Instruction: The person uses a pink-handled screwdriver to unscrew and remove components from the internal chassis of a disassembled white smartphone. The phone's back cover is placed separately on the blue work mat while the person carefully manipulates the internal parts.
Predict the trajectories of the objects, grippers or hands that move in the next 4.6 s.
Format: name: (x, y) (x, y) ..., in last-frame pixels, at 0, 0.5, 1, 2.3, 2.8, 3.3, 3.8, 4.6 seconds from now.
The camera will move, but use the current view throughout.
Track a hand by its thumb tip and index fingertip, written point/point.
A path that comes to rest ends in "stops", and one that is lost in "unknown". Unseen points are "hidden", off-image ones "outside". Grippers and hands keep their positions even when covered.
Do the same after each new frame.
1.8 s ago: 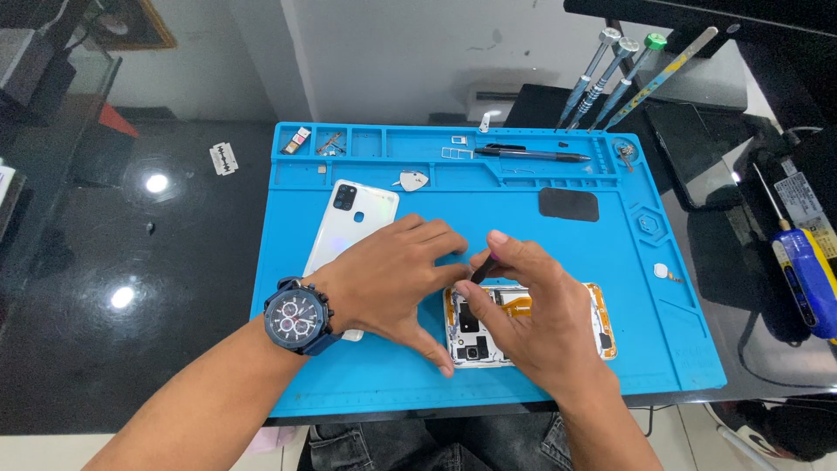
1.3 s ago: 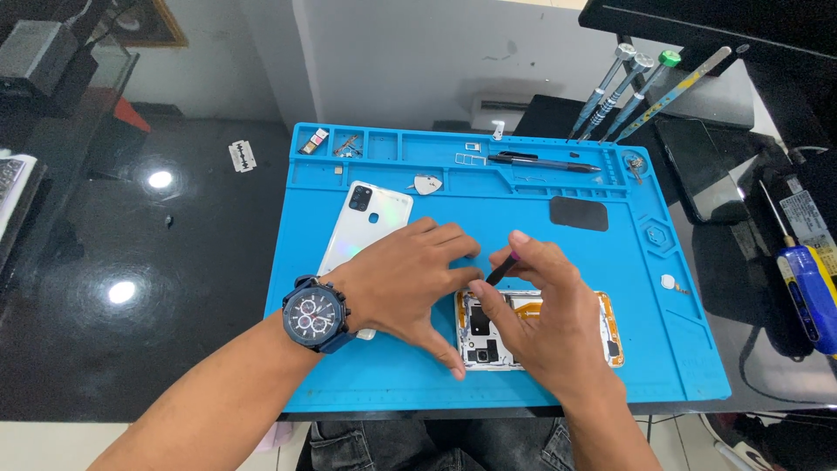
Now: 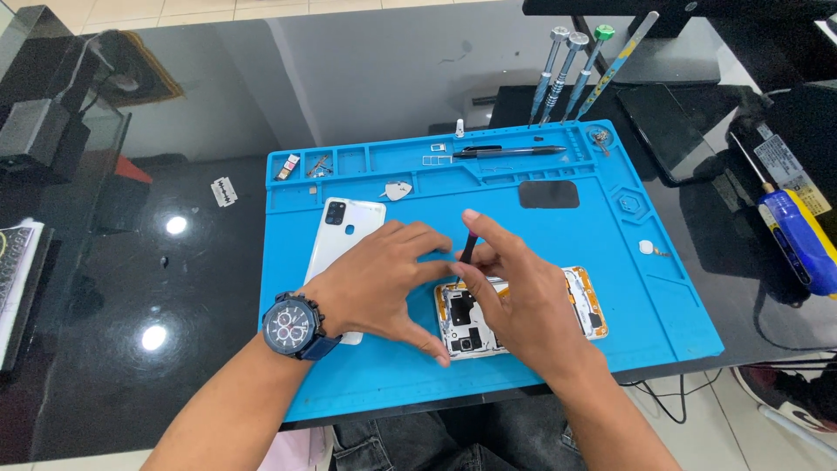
left hand: (440, 365)/(454, 275) (443, 364)/(450, 273) (443, 364)/(451, 274) (428, 336)/(433, 243) (442, 358)/(456, 261) (401, 292)/(408, 186) (449, 290)/(437, 264) (436, 277)/(442, 270)

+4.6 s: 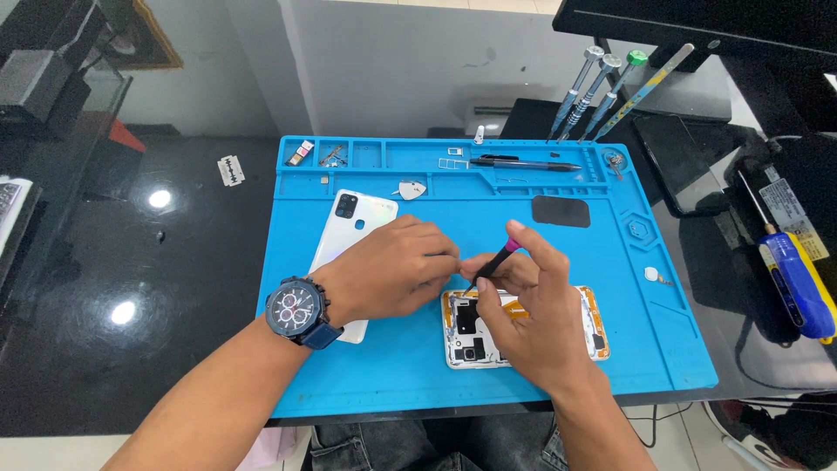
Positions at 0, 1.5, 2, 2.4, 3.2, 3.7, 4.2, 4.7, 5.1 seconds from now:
left hand: (447, 280)/(453, 273) (451, 294)/(467, 287) (451, 295)/(465, 292) (453, 297)/(461, 294) (454, 296)/(461, 289) (452, 296)/(465, 291) (455, 296)/(466, 288) (455, 295)/(468, 286) (453, 295)/(461, 290)

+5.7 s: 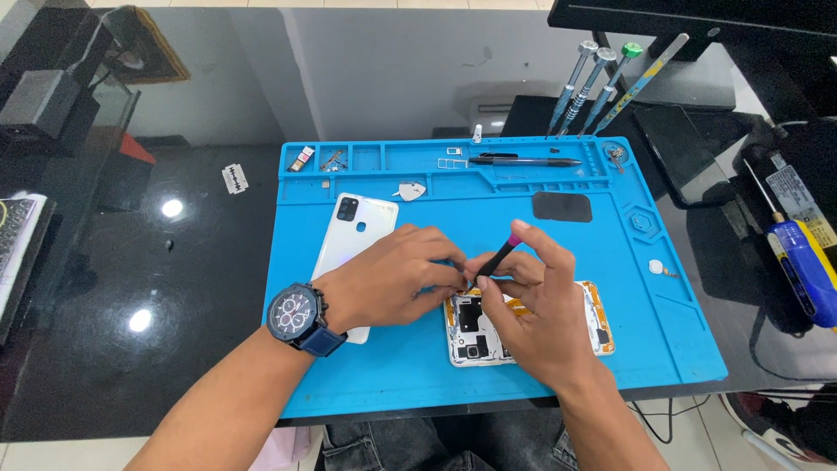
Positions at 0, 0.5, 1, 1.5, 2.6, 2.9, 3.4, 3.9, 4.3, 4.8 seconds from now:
black screwdriver with pink cap: (493, 263) (617, 274) (699, 310) (703, 310) (707, 312) (714, 317) (506, 273) (493, 270) (487, 271) (487, 264)
blue and yellow patterned metal tweezers: (641, 84) (641, 84) (641, 84) (649, 75) (464, 243) (400, 267) (389, 271) (391, 273) (391, 280) (390, 281)
left hand: (454, 295)/(463, 290) (458, 300)/(466, 292) (496, 265)/(503, 254) (646, 123)/(638, 135) (482, 266)/(493, 254) (428, 283)/(455, 283) (427, 280)/(444, 276) (431, 284)/(435, 282) (435, 292)/(434, 292) (428, 289)/(429, 294)
right hand: (482, 287)/(514, 226) (590, 289)/(666, 260) (672, 321)/(755, 294) (685, 321)/(749, 290) (688, 316)/(774, 298) (694, 308)/(784, 292) (499, 294)/(541, 252) (489, 290)/(519, 250) (484, 291)/(511, 246) (483, 279)/(502, 237)

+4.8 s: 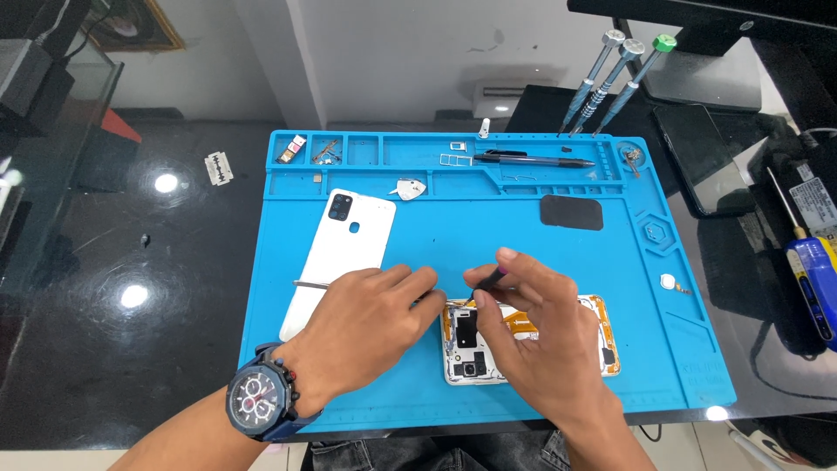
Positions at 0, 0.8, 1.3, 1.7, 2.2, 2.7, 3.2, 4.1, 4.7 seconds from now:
black screwdriver with pink cap: (487, 284) (496, 281) (485, 292) (489, 284) (488, 285) (495, 281) (498, 282) (508, 284) (509, 279)
left hand: (420, 301)/(422, 308) (428, 302)/(423, 310) (425, 300)/(430, 303) (424, 307)/(435, 296) (426, 310)/(430, 303) (430, 315)/(431, 303) (422, 305)/(428, 303) (422, 304)/(422, 303) (430, 312)/(429, 309)
right hand: (482, 298)/(506, 257) (488, 303)/(521, 254) (480, 310)/(509, 271) (474, 306)/(511, 258) (483, 304)/(514, 262) (489, 301)/(526, 255) (484, 299)/(530, 255) (495, 296)/(547, 269) (502, 298)/(548, 260)

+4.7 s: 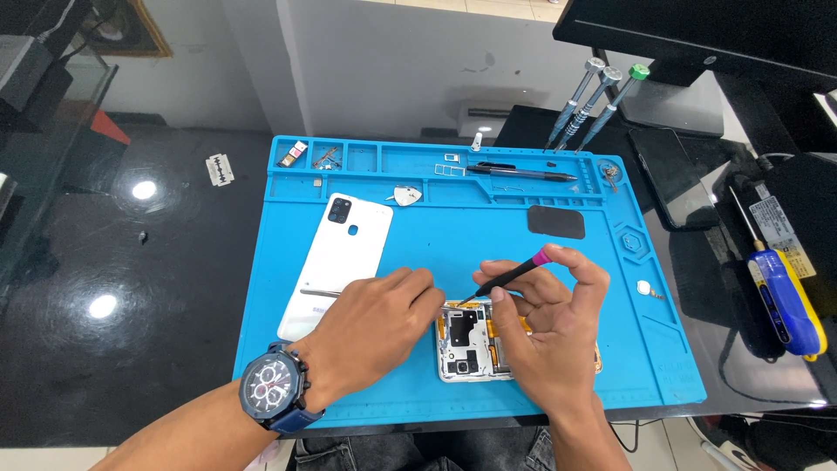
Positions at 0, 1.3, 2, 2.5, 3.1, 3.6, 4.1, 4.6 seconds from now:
right hand: (498, 296)/(541, 260) (506, 294)/(560, 267) (492, 301)/(539, 269) (481, 306)/(525, 274) (483, 301)/(536, 262) (492, 298)/(538, 259) (485, 304)/(535, 267) (487, 303)/(537, 263)

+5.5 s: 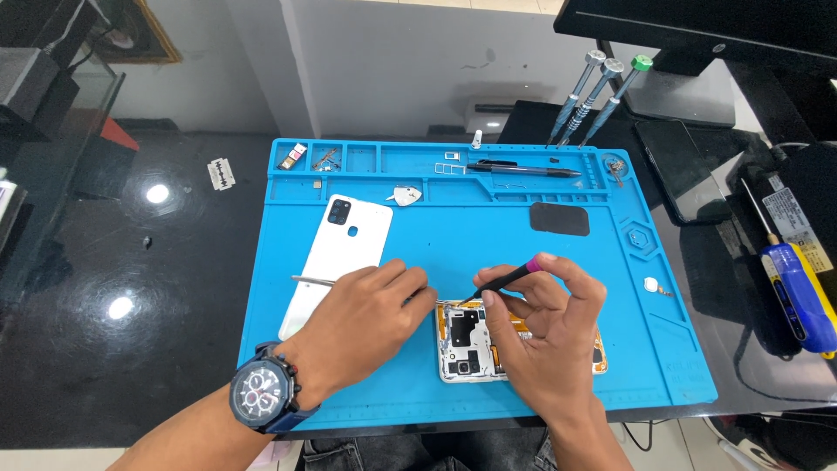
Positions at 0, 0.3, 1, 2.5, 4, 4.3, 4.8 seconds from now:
black screwdriver with pink cap: (501, 281) (498, 283) (496, 284) (486, 286) (484, 283) stops
right hand: (490, 302)/(535, 266) (489, 304)/(536, 267) (486, 304)/(532, 271) (480, 304)/(520, 269) (474, 303)/(511, 264) stops

